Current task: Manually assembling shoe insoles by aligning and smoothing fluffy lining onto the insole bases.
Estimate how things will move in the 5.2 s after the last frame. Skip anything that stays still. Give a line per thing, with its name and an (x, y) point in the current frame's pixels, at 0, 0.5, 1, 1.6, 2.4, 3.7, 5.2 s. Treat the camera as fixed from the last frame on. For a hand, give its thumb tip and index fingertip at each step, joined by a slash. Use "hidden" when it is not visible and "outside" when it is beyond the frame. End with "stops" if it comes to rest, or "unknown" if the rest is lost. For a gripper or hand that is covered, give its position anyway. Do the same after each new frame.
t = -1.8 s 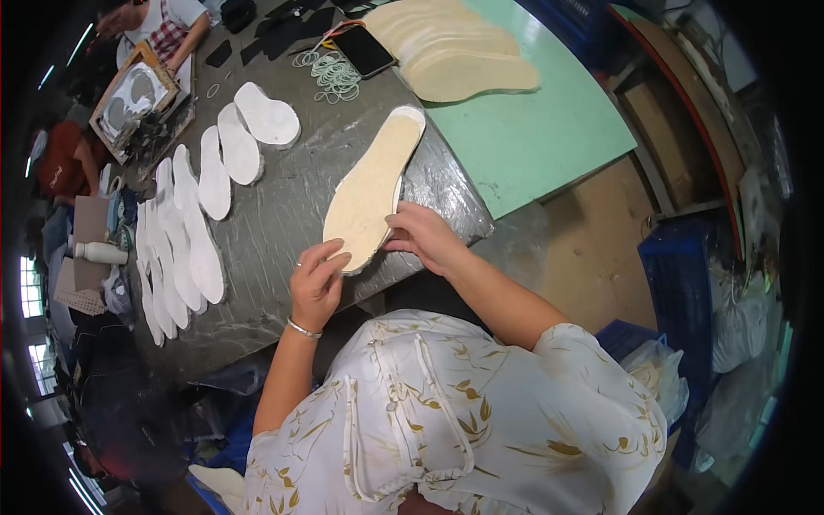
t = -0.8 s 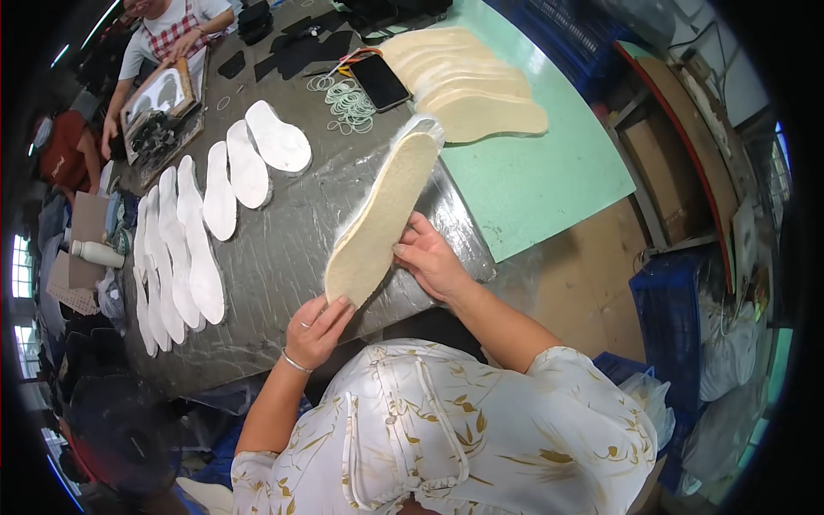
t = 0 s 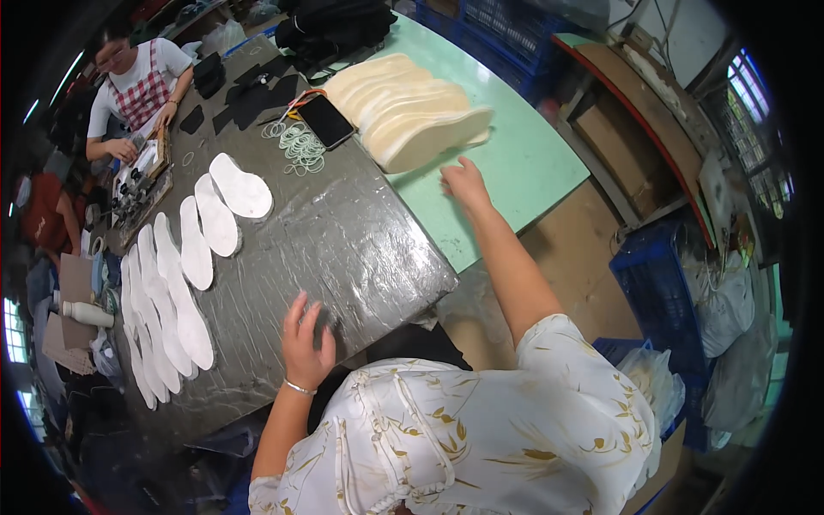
white fluffy insole lining: (241, 188) (241, 188) (241, 188) (235, 182) (233, 177) (244, 219) (308, 266)
left hand: (324, 330)/(318, 305) (329, 338)/(321, 317) (312, 348)/(296, 329) (269, 359)/(251, 343) (247, 284)/(239, 269) (227, 192)/(224, 180) (279, 307)/(252, 264)
right hand: (443, 170)/(453, 159) (405, 175)/(406, 169) (279, 226)/(277, 217) (274, 204)/(278, 201) (261, 155)/(266, 152) (323, 238)/(316, 229) (393, 227)/(379, 216)

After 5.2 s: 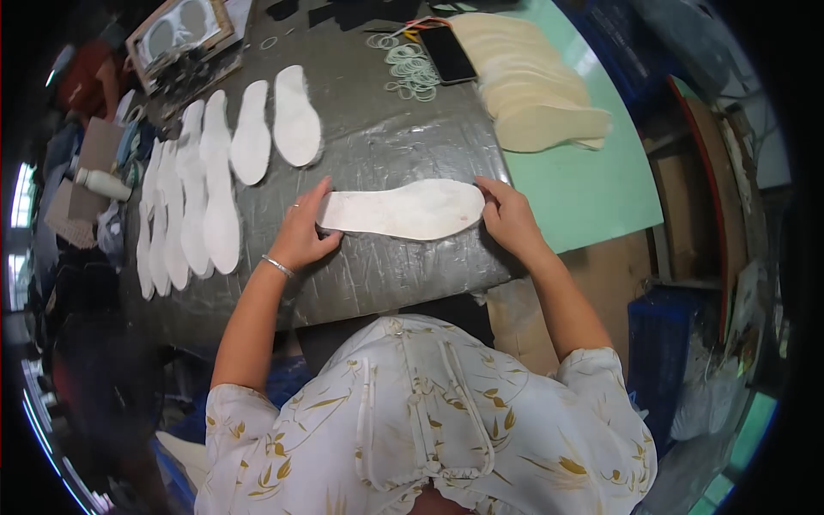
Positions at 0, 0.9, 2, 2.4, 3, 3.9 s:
white fluffy insole lining: (403, 210) (352, 244) stops
left hand: (337, 236)/(325, 182) (332, 301)/(272, 266) (340, 289)/(282, 260) (334, 287)/(277, 256) (338, 292)/(281, 262) (339, 296)/(280, 266)
right hand: (492, 202)/(481, 184) (478, 211)/(470, 201) (481, 207)/(475, 199) (477, 203)/(471, 195) (481, 207)/(475, 200) (486, 203)/(480, 195)

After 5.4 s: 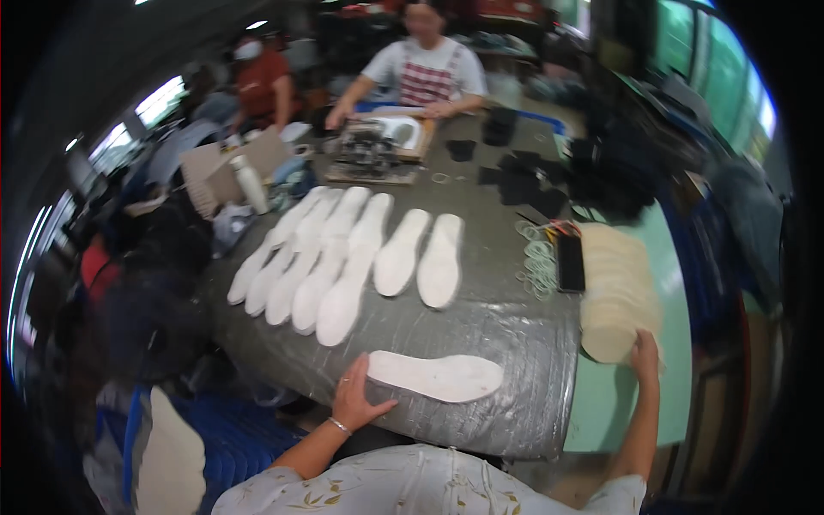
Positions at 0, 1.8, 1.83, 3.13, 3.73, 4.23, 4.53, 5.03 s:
left hand: (386, 405)/(357, 361) (403, 398)/(370, 352) (402, 398)/(369, 353) (340, 358)/(318, 335) (383, 368)/(349, 337) (365, 393)/(335, 360) (361, 387)/(338, 354) (356, 390)/(332, 359)
right hand: (631, 343)/(632, 329) (576, 351)/(576, 349) (573, 351)/(573, 348) (498, 361)/(495, 363) (524, 368)/(518, 368) (567, 364)/(564, 378) (615, 354)/(625, 340) (627, 340)/(631, 319)

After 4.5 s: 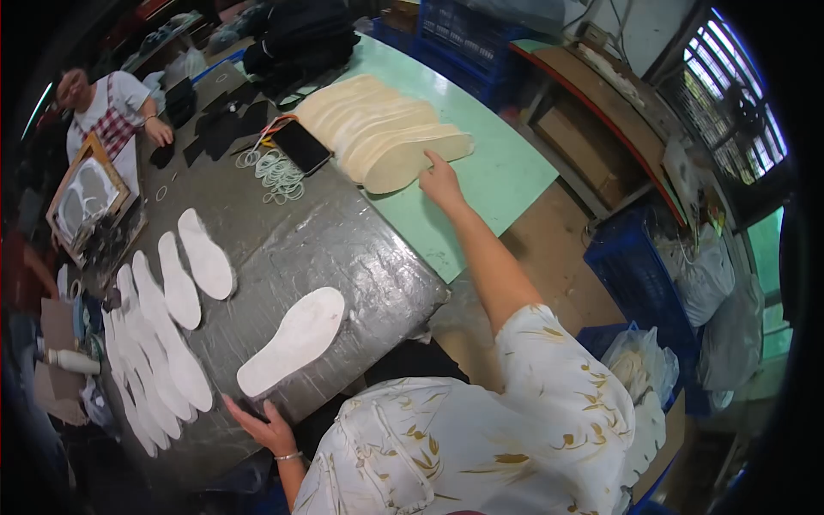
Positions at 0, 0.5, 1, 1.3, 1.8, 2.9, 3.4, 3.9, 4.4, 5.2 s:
beige insole with fluffy white lining attached: (412, 161) (403, 166) (193, 215) (154, 333) hidden (106, 436) (110, 397) (179, 345) (253, 317) (397, 166)
left hand: (264, 401)/(226, 398) (264, 408)/(226, 406) (154, 289)/(125, 249) (127, 356)/(126, 331) unknown
right hand: (424, 174)/(424, 156) (423, 154)/(411, 137) (221, 188)/(184, 187) (180, 326)/(166, 324) (314, 234)/(309, 231) (333, 226)/(327, 221) (184, 331)/(162, 298) (242, 294)/(224, 275) (273, 276)/(267, 282) (423, 149)/(415, 147)

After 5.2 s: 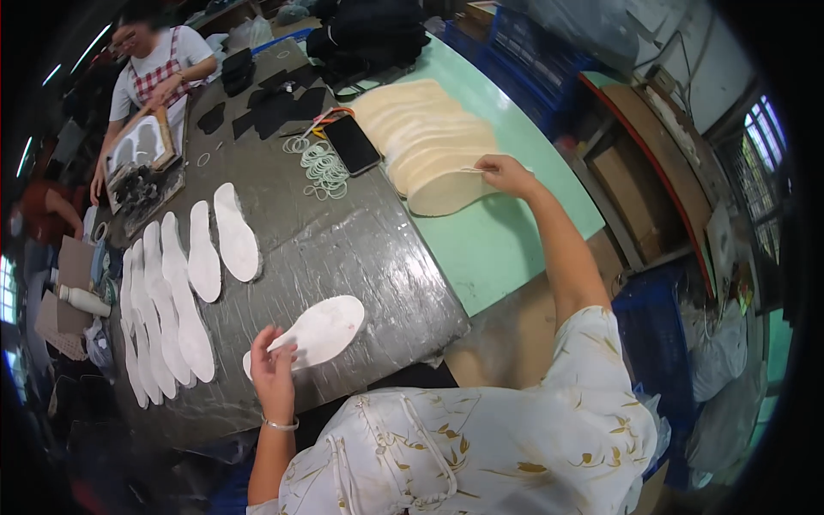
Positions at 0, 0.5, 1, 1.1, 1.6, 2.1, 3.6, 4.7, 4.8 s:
flat beige insole base: hidden hidden hidden hidden outside outside (126, 486) (307, 366) (315, 359)
left hand: (283, 350)/(270, 328) (292, 394)/(241, 385) (266, 414)/(247, 408) (264, 442)/(244, 442) outside outside unknown
right hand: (486, 177)/(479, 173) (458, 218)/(452, 218) (379, 244)/(363, 233) (346, 253)/(321, 237) (239, 380)/(212, 381) outside (161, 425)/(154, 401) (378, 339)/(378, 338) (385, 332)/(384, 332)

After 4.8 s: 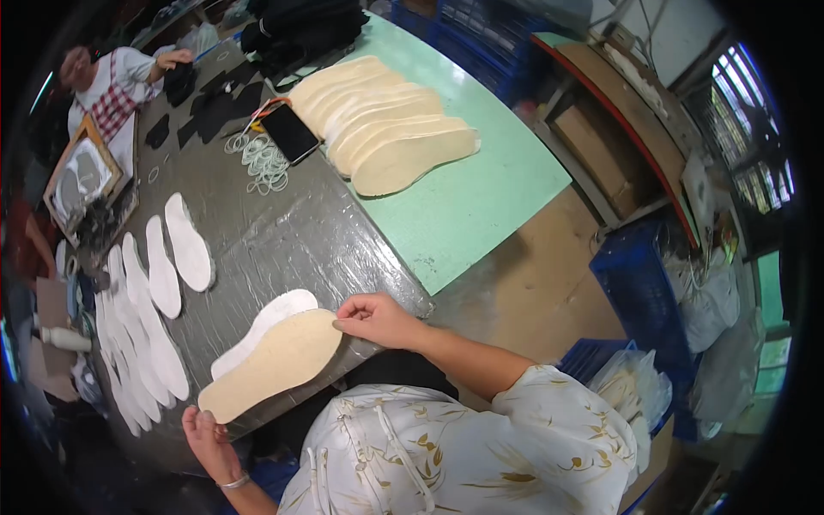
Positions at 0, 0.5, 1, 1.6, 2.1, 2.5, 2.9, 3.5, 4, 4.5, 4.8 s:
flat beige insole base: (273, 363) (121, 328) (178, 399) (247, 378) (255, 372) (256, 377) (255, 369) (259, 347) stops
left hand: (204, 416)/(194, 408) (89, 437)/(64, 411) (154, 441)/(126, 436) (196, 449)/(173, 447) (198, 437)/(175, 432) (205, 428)/(191, 423) (197, 418)/(188, 412) (195, 390)/(186, 385) stops
right hand: (336, 324)/(337, 324) (410, 188)/(408, 173) (380, 224)/(370, 216) (312, 307)/(302, 291) (333, 294)/(332, 292) (333, 318)/(334, 314) (318, 314)/(329, 312) (308, 294)/(322, 297) stops

